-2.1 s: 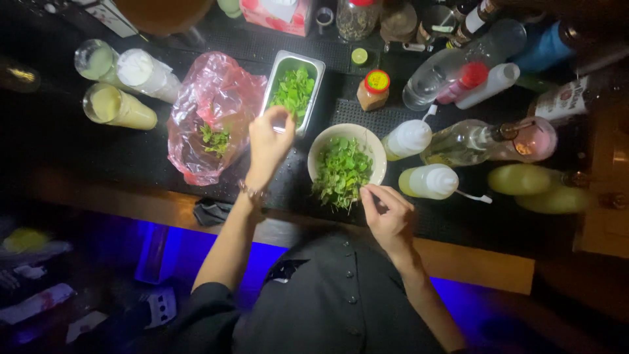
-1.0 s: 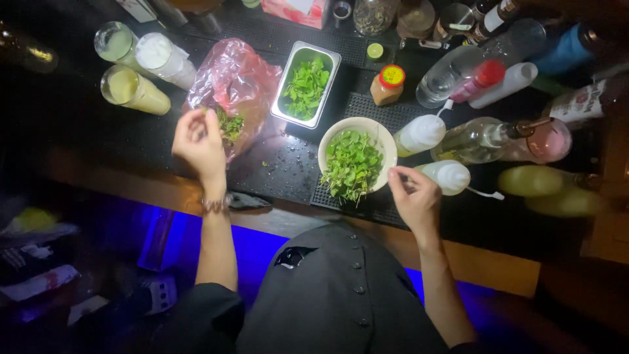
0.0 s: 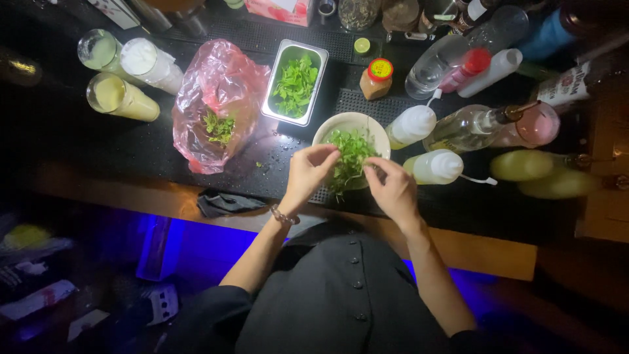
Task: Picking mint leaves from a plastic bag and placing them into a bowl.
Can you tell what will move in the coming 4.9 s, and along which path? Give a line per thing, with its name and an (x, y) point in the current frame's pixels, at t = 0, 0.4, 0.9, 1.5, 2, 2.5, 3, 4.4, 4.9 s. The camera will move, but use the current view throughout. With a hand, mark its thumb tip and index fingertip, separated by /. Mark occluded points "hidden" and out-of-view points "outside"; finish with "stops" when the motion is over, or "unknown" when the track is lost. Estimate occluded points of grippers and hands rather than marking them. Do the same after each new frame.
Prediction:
left hand: (337, 155)/(337, 149) (334, 164)/(330, 151) (313, 189)/(315, 183) (299, 176)/(295, 169) (220, 127)/(214, 117) (213, 117)/(212, 116) (347, 159)/(347, 154) (215, 116)/(211, 106) (337, 170)/(332, 169)
right hand: (368, 170)/(366, 163) (368, 181)/(365, 168) (369, 180)/(370, 166) (367, 180)/(370, 170) (366, 181)/(368, 172) (329, 178)/(328, 175) (369, 159)/(372, 153) (344, 175)/(357, 179) (347, 178)/(350, 177)

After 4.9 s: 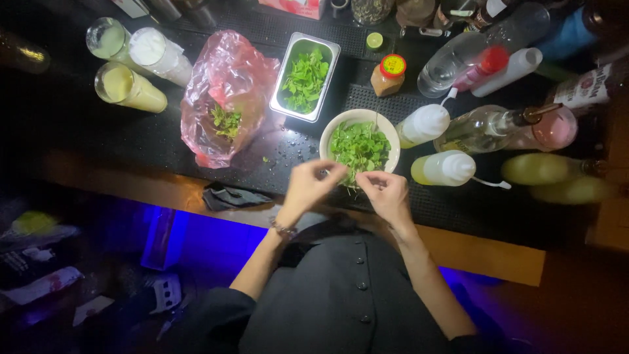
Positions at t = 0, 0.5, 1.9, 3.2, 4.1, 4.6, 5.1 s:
thin mint sprig: hidden hidden hidden hidden (355, 166) (356, 175) (231, 125)
left hand: (346, 171)/(342, 169) (330, 157)/(334, 155) (351, 170)/(354, 168) (330, 165)/(329, 161) (330, 154)/(329, 145) (349, 176)/(350, 173) (222, 142)/(229, 142)
right hand: (356, 178)/(359, 177) (394, 169)/(392, 168) (335, 199)/(348, 182) (358, 88)/(364, 75) (381, 165)/(366, 158) (359, 184)/(360, 168) (376, 176)/(379, 162)

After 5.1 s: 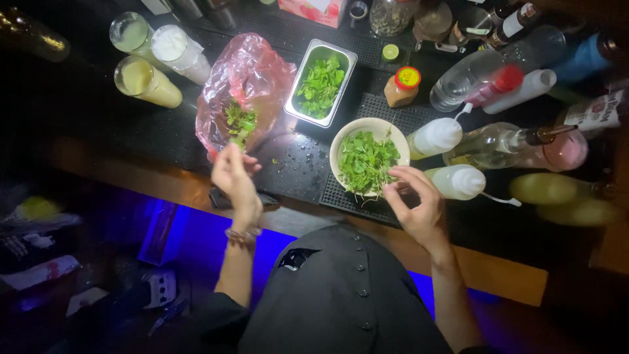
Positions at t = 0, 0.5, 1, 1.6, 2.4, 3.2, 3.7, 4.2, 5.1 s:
left hand: (233, 143)/(239, 144) (250, 119)/(238, 104) (367, 175)/(367, 176) (353, 182)/(347, 171) (366, 175)/(363, 172) (361, 180)/(362, 174) (362, 183)/(361, 180) (358, 176)/(361, 183) (360, 183)/(359, 180)
right hand: (382, 187)/(386, 173) (379, 188)/(389, 185) (369, 189)/(373, 183) (395, 173)/(398, 167) (364, 207)/(367, 199) (376, 178)/(376, 177) (377, 177)/(378, 174) (398, 173)/(399, 163) (372, 183)/(372, 180)

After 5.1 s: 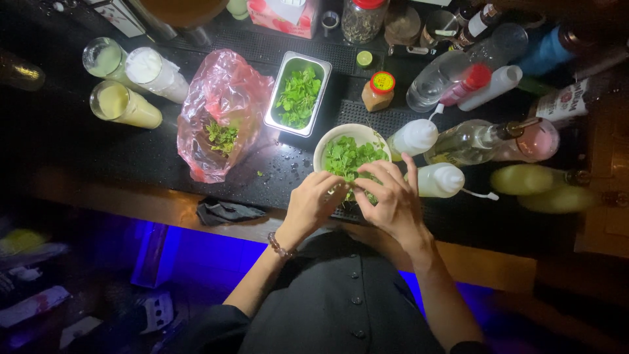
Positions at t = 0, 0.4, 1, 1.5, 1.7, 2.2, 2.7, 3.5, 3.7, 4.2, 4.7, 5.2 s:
leafy mint sprig: (350, 187) (344, 188) (273, 171) (270, 156) (220, 132) (208, 124) hidden hidden hidden hidden hidden hidden
left hand: (345, 187)/(343, 185) (333, 178)/(335, 186) (272, 165)/(279, 162) (269, 156)/(269, 147) (218, 132)/(218, 122) (203, 123)/(201, 113) (242, 139)/(244, 130) (231, 140)/(224, 140) (226, 141)/(216, 134) (219, 133)/(213, 123) (348, 175)/(346, 162) (354, 181)/(353, 176)
right hand: (356, 187)/(356, 184) (350, 179)/(348, 177) (302, 77)/(309, 76) (338, 176)/(336, 170) (364, 187)/(364, 181) (372, 190)/(373, 185) (370, 198)/(376, 198) (373, 135)/(366, 130) (363, 140)/(358, 131) (365, 151)/(366, 140) (364, 161)/(367, 153) (360, 175)/(369, 165)

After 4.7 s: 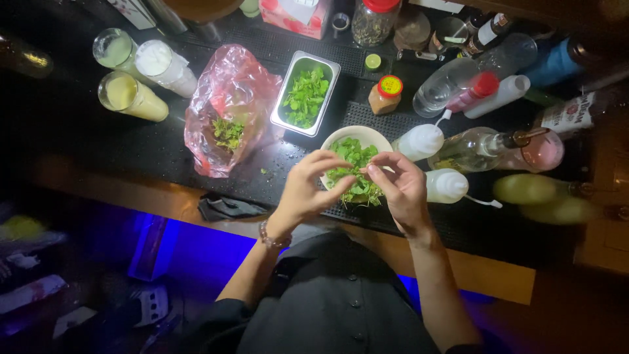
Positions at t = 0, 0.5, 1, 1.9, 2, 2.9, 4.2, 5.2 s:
bunch of mint sprigs: (354, 171) (354, 171) (354, 171) (354, 171) (354, 171) (354, 171) (373, 158) (374, 166)
left hand: (353, 180)/(351, 167) (357, 186)/(356, 182) (355, 186)/(351, 187) (303, 120)/(289, 102) (297, 169)/(283, 151) (199, 146)/(195, 135) (354, 190)/(351, 188) (335, 163)/(340, 163)
right hand: (369, 167)/(372, 160) (364, 181)/(373, 171) (362, 185)/(367, 179) (374, 181)/(374, 175) (326, 186)/(328, 175) (369, 191)/(372, 183) (371, 195)/(385, 189) (374, 175)/(373, 175)

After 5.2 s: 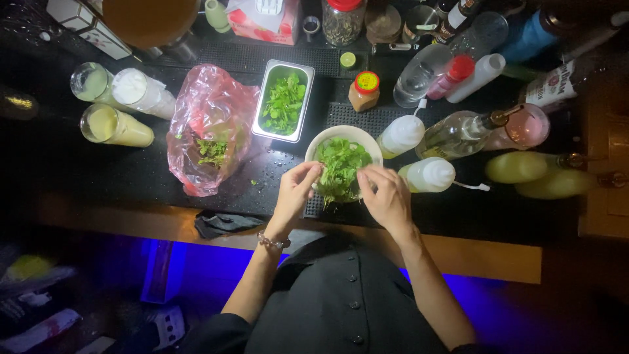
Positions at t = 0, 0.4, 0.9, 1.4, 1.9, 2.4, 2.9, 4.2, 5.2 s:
left hand: (318, 166)/(325, 165) (327, 175)/(332, 168) (331, 186)/(337, 177) (319, 171)/(326, 165) (326, 167)/(328, 162) (278, 128)/(278, 119) (209, 155)/(187, 134) (335, 179)/(338, 174) (189, 146)/(188, 145)
right hand: (358, 173)/(358, 172) (356, 174)/(360, 169) (351, 178)/(348, 172) (348, 188)/(351, 173) (361, 187)/(368, 178) (365, 185)/(370, 179) (356, 185)/(364, 177) (349, 185)/(350, 178) (295, 89)/(297, 82)

